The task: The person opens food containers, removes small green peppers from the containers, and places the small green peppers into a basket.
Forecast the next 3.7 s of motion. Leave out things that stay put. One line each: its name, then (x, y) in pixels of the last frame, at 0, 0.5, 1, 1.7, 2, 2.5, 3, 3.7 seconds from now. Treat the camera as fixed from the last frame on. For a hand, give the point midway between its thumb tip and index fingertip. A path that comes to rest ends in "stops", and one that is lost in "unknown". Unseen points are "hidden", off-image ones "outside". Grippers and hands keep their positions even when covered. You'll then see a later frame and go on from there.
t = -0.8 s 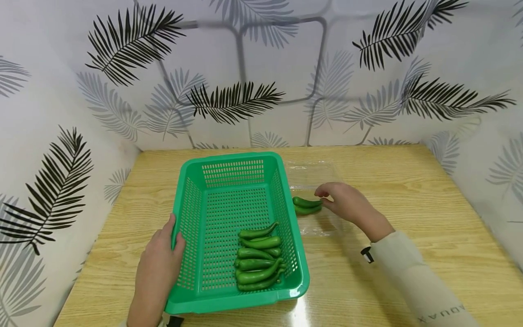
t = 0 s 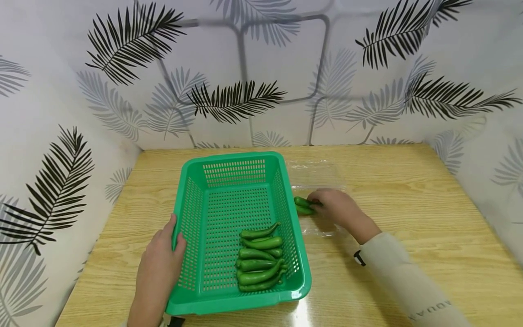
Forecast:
pair of small green peppers: (306, 206) (306, 208) (306, 204) (311, 193) (312, 187) (287, 187) (252, 201) (252, 216)
right hand: (307, 201) (305, 202) (309, 201) (320, 194) (320, 190) (297, 189) (264, 198) (262, 210)

